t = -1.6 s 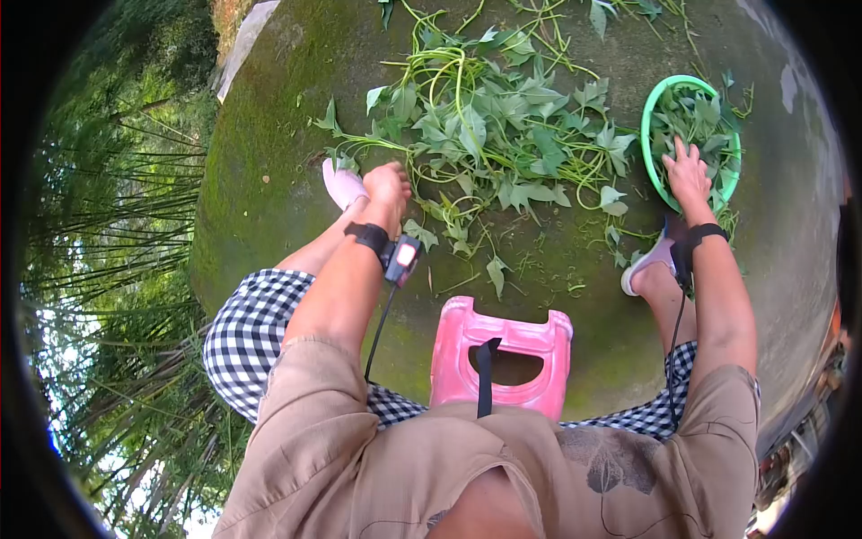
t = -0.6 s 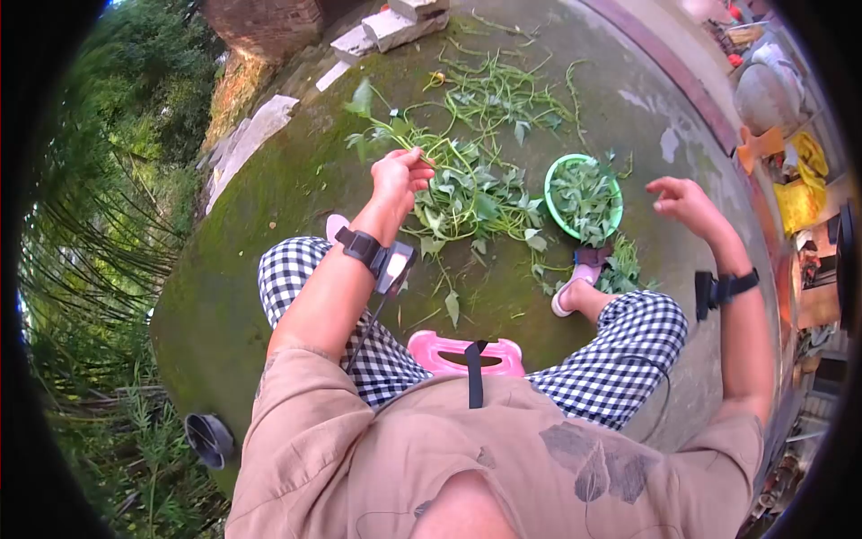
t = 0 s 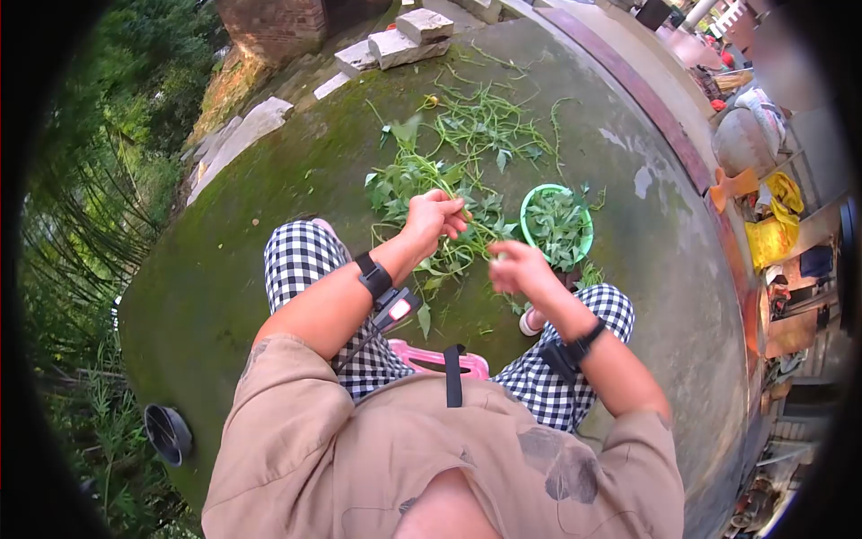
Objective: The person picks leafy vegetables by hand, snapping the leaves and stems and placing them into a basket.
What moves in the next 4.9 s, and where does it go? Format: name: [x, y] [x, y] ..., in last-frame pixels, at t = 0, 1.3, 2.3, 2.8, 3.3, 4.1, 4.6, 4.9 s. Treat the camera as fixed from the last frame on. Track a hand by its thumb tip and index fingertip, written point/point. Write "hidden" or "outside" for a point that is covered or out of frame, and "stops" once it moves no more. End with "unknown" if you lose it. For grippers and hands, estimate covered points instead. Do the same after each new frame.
leafy green vine: [438, 186] [430, 157] [478, 153] [482, 173] [489, 207] [488, 200] [499, 212] [493, 213]
left hand: [460, 200]/[459, 206] [432, 135]/[435, 133] [482, 176]/[485, 174] [486, 184]/[484, 197] [491, 200]/[491, 202] [469, 182]/[471, 186] [471, 194]/[474, 195] [481, 194]/[484, 196]
right hand: [493, 265]/[489, 253] [450, 294]/[435, 280] [499, 195]/[499, 187] [504, 189]/[504, 192] [504, 182]/[505, 196] [484, 211]/[495, 203] [502, 205]/[492, 207] [490, 204]/[485, 210]

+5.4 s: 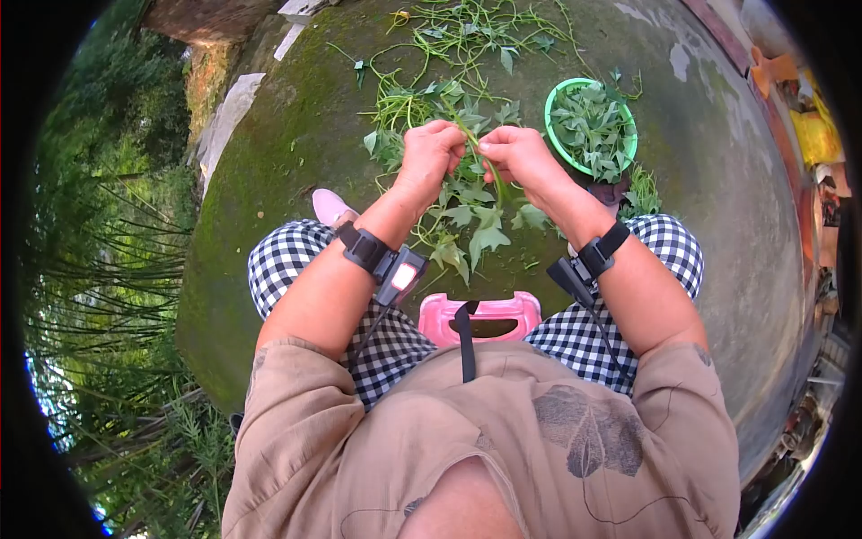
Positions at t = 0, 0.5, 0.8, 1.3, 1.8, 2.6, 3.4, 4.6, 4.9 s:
leafy green vine: [485, 159] [474, 166] [473, 168] [502, 160] [493, 166] [486, 160] [490, 162] [540, 172] [524, 172]
left hand: [461, 135]/[465, 141] [452, 140]/[456, 147] [438, 128]/[446, 130] [452, 121]/[459, 125] [488, 150]/[487, 154] [470, 132]/[476, 133] [477, 138]/[479, 141] [496, 165]/[498, 164] [516, 173]/[515, 176]
right hand: [479, 144]/[481, 152] [469, 152]/[475, 156] [470, 149]/[476, 152] [501, 128]/[504, 130] [491, 143]/[495, 143] [494, 136]/[503, 141] [498, 136]/[505, 142] [542, 135]/[555, 144] [517, 141]/[532, 148]

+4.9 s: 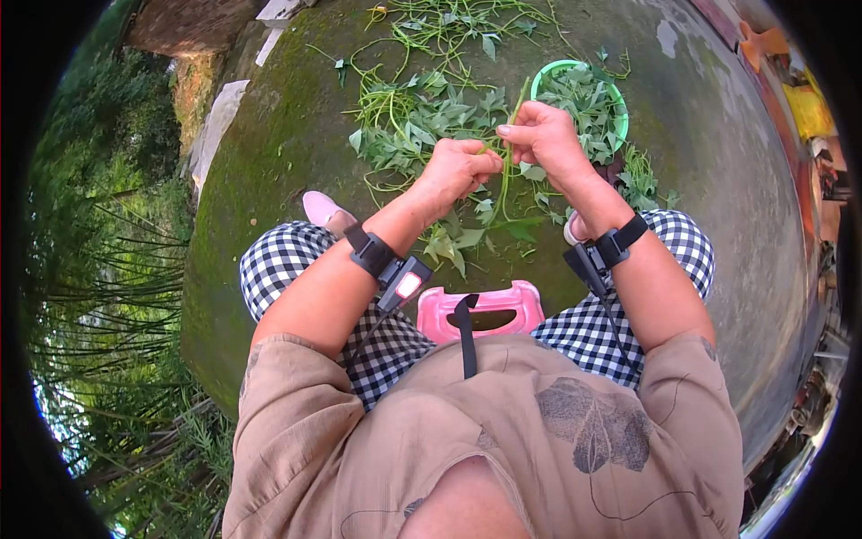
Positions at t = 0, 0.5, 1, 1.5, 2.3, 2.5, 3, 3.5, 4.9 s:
leafy green vine: [508, 159] [496, 155] [483, 150] [527, 149] [496, 151] [497, 151] [485, 150] [520, 175] [589, 111]
left hand: [500, 161]/[499, 164] [494, 163]/[493, 169] [455, 143]/[463, 149] [372, 111]/[378, 104] [477, 169]/[473, 160] [475, 171]/[471, 161] [462, 168]/[454, 167] [395, 118]/[406, 117] [428, 112]/[441, 115]
right hand: [498, 128]/[514, 133] [490, 131]/[505, 135] [491, 124]/[497, 127] [543, 122]/[550, 128] [501, 125]/[510, 133] [501, 126]/[509, 134] [492, 126]/[496, 132] [544, 207]/[547, 202] [602, 98]/[606, 94]

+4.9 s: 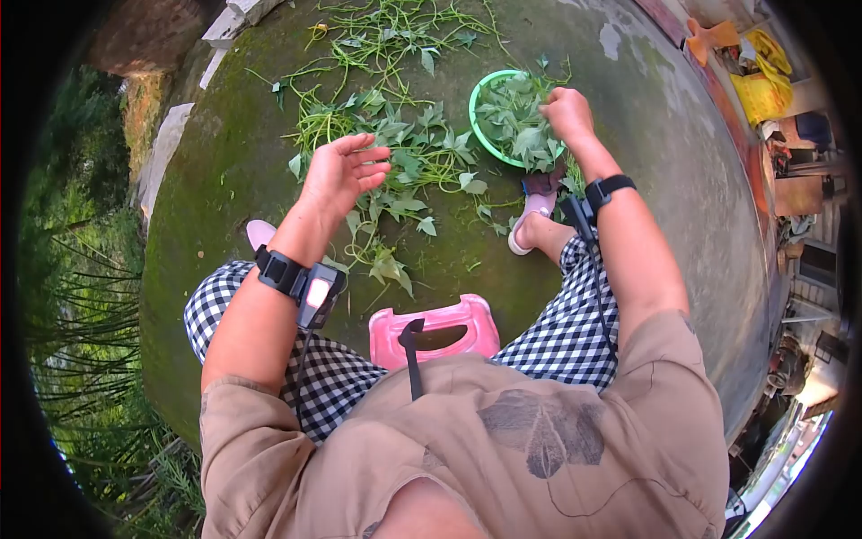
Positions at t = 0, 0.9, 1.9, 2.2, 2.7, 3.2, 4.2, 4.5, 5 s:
long curly leafy vine: hidden [353, 167] [382, 108] [401, 98] [477, 82] [464, 87] [362, 125] [362, 126] [391, 128]
left hand: [361, 137]/[374, 139] [198, 103]/[218, 102] [216, 114]/[231, 105] [234, 99]/[250, 90] [276, 89]/[291, 83] [320, 85]/[329, 96] [332, 115]/[345, 121] [329, 108]/[338, 117] [368, 127]/[373, 120]
right hand: [541, 107]/[546, 103] [372, 193]/[367, 164] [379, 114]/[367, 100] [401, 106]/[386, 90] [481, 60]/[463, 50] [528, 53]/[512, 50] [396, 138]/[388, 119] [386, 132]/[382, 137] [399, 119]/[401, 130]

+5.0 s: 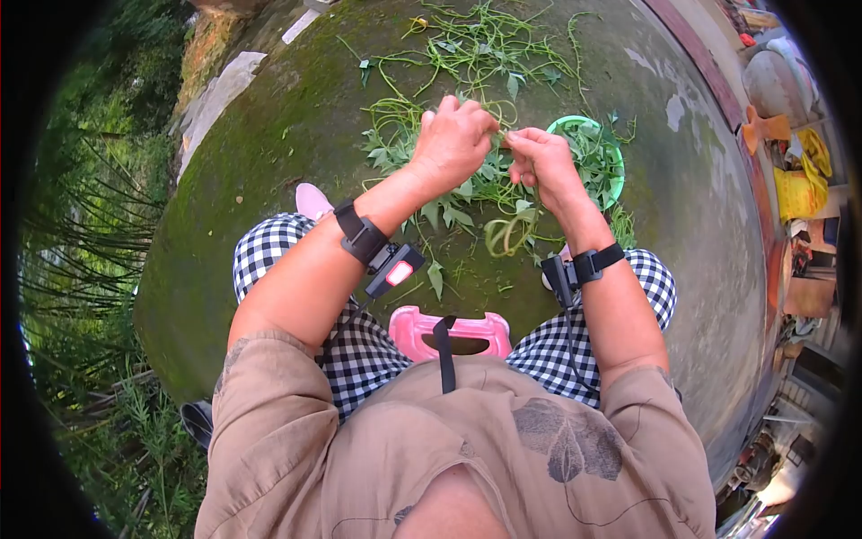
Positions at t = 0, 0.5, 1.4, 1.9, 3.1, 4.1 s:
long curly leafy vine: [502, 141] [508, 142] [528, 129] [503, 139] [505, 171] [523, 173]
left hand: [485, 133]/[489, 129] [498, 154]/[503, 162] [505, 162]/[500, 170] [458, 136]/[462, 142] [506, 187]/[507, 198] [500, 189]/[497, 181]
right hand: [511, 136]/[508, 146] [516, 142]/[515, 150] [537, 132]/[534, 141] [529, 154]/[527, 157] [503, 161]/[504, 173] [522, 161]/[532, 179]

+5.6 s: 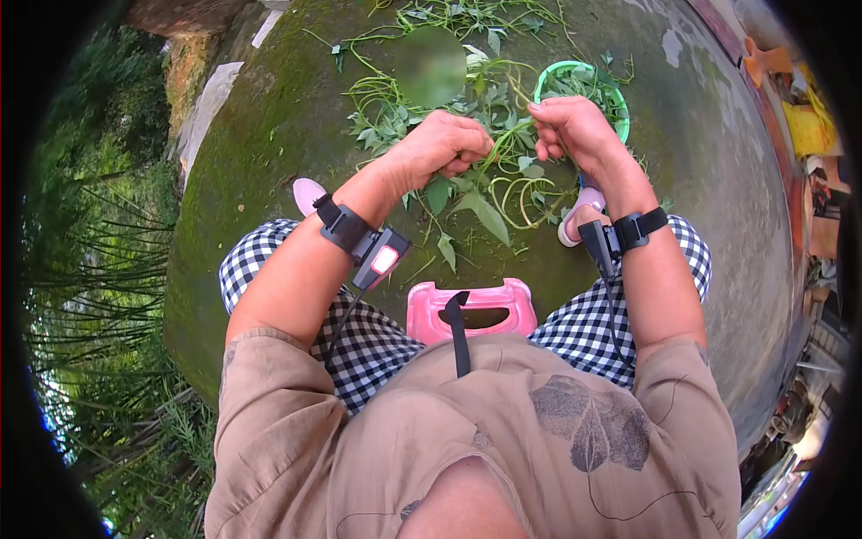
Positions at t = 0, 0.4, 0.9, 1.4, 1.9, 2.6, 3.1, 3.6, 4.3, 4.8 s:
long curly leafy vine: [523, 124] [515, 121] [508, 117] [514, 116] [523, 136] [518, 208] [515, 129] [449, 115] [472, 101] [501, 118]
left hand: [489, 145]/[496, 152] [480, 146]/[487, 155] [477, 148]/[484, 157] [478, 159]/[476, 174] [426, 99]/[440, 105] [601, 72]/[587, 65] [393, 114]/[410, 115] [438, 102]/[446, 92] [473, 138]/[477, 137] [488, 134]/[492, 139]
right hand: [531, 108]/[545, 125] [519, 107]/[532, 124] [511, 104]/[525, 119] [515, 114]/[527, 122] [530, 165]/[529, 159] [518, 229]/[510, 228] [521, 141]/[518, 140] [465, 148]/[473, 145] [490, 101]/[496, 101] [523, 94]/[526, 97]

